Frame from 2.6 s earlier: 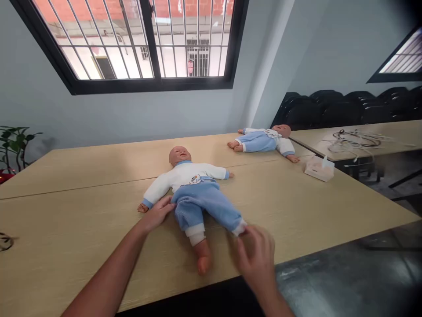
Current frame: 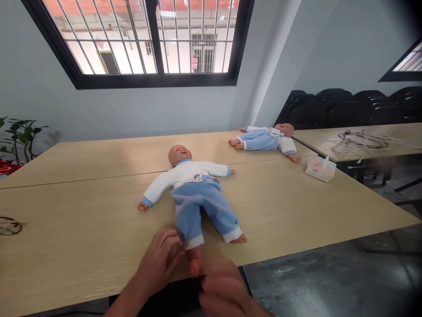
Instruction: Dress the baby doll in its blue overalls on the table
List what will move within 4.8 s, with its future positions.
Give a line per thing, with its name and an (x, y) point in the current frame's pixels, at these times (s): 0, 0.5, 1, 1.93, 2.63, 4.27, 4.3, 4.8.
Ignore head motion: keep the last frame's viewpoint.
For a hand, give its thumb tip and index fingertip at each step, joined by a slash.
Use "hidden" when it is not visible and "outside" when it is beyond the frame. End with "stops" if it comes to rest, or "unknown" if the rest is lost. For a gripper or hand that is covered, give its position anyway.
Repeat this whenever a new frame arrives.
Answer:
baby doll in blue overalls: (193, 188) (193, 186) (194, 187) (177, 186) (173, 194) (176, 196) stops
left hand: (180, 251)/(183, 246) (169, 259)/(178, 260) (219, 304)/(231, 297) (170, 252)/(171, 252) (130, 265)/(136, 277) (153, 269)/(170, 277) (153, 269)/(170, 277) (156, 265)/(184, 267)

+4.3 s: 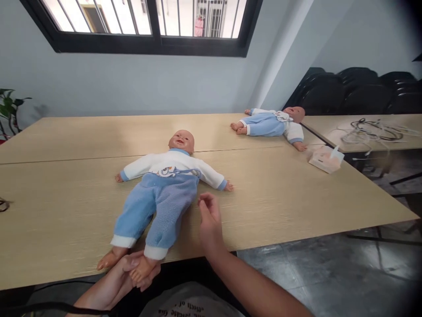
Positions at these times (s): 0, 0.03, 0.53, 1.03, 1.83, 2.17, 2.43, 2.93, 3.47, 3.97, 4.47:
baby doll in blue overalls: (169, 181) (169, 181) (169, 182) (180, 179) (182, 178) (181, 179) (179, 178) (178, 177) (178, 176) (172, 173) (170, 172)
left hand: (141, 254)/(160, 260) (141, 254)/(160, 260) (143, 252)/(173, 254) (185, 255)/(191, 258) (166, 178)/(160, 183) (165, 178)/(161, 175) (158, 177)/(160, 174) (152, 164)/(150, 159) (154, 170)/(154, 171) (153, 171)/(157, 167) (151, 169)/(151, 166)
right hand: (201, 201)/(198, 199) (203, 199)/(202, 194) (186, 185)/(183, 183) (197, 189)/(205, 178) (192, 231)/(186, 212) (160, 265)/(154, 258) (168, 273)/(161, 260) (178, 268)/(173, 257) (160, 242)/(153, 225) (162, 160)/(159, 159) (164, 162)/(156, 155)

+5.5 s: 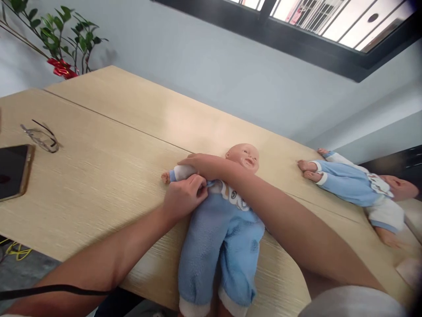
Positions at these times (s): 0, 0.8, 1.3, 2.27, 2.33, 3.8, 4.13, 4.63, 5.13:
baby doll in blue overalls: (228, 210) (228, 218) (219, 213) (219, 210) (220, 211) (214, 202) (211, 202) (217, 200) (226, 198)
left hand: (204, 187)/(203, 188) (199, 188)/(200, 187) (197, 183)/(195, 179) (195, 175)/(189, 181) (197, 178)/(190, 190) (174, 162)/(171, 174) (175, 158)/(171, 171) (173, 164)/(167, 176) (171, 162)/(167, 163)

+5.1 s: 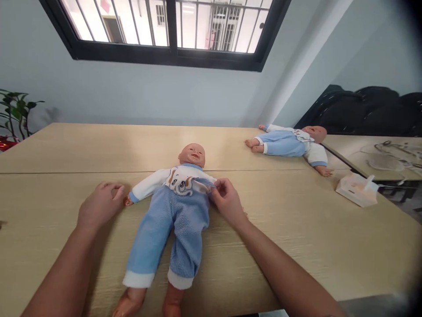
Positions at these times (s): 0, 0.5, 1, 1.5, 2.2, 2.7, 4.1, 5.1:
baby doll in blue overalls: (183, 195) (185, 196) (186, 196) (184, 195) (182, 196) (183, 199) (189, 191) (194, 192)
left hand: (127, 186)/(126, 189) (197, 178)/(201, 179) (189, 177)/(194, 176) (187, 172)/(191, 171) (192, 179)/(197, 179) (199, 192)/(191, 185) (183, 165)/(173, 158) (221, 275)/(223, 268)
right hand: (212, 188)/(214, 188) (216, 194)/(216, 186) (242, 205)/(242, 188) (203, 186)/(192, 168) (202, 175)/(201, 179) (208, 175)/(209, 182) (214, 173)/(216, 178) (234, 201)/(229, 191)

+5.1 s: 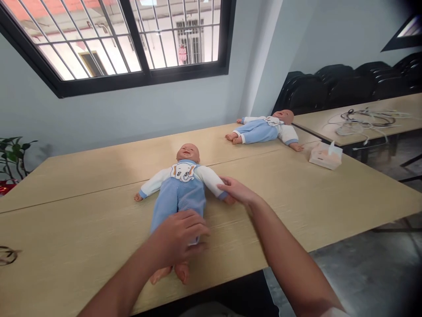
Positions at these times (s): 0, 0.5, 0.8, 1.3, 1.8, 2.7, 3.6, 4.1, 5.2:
baby doll in blue overalls: (183, 188) (183, 186) (183, 186) (183, 186) (184, 189) (180, 185) (116, 165) (65, 161) (106, 160)

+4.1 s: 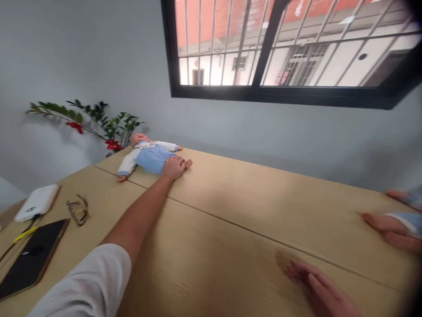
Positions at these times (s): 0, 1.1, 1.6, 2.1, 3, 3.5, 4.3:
baby doll in blue overalls: (150, 155) (140, 160) stops
baby doll in blue overalls: (410, 225) (410, 225) hidden hidden (270, 234) (258, 244) (272, 254)
left hand: (184, 163)/(185, 164) (287, 307)/(286, 313) (280, 296)/(276, 301) (293, 307)/(280, 296) outside/(282, 297) outside unknown

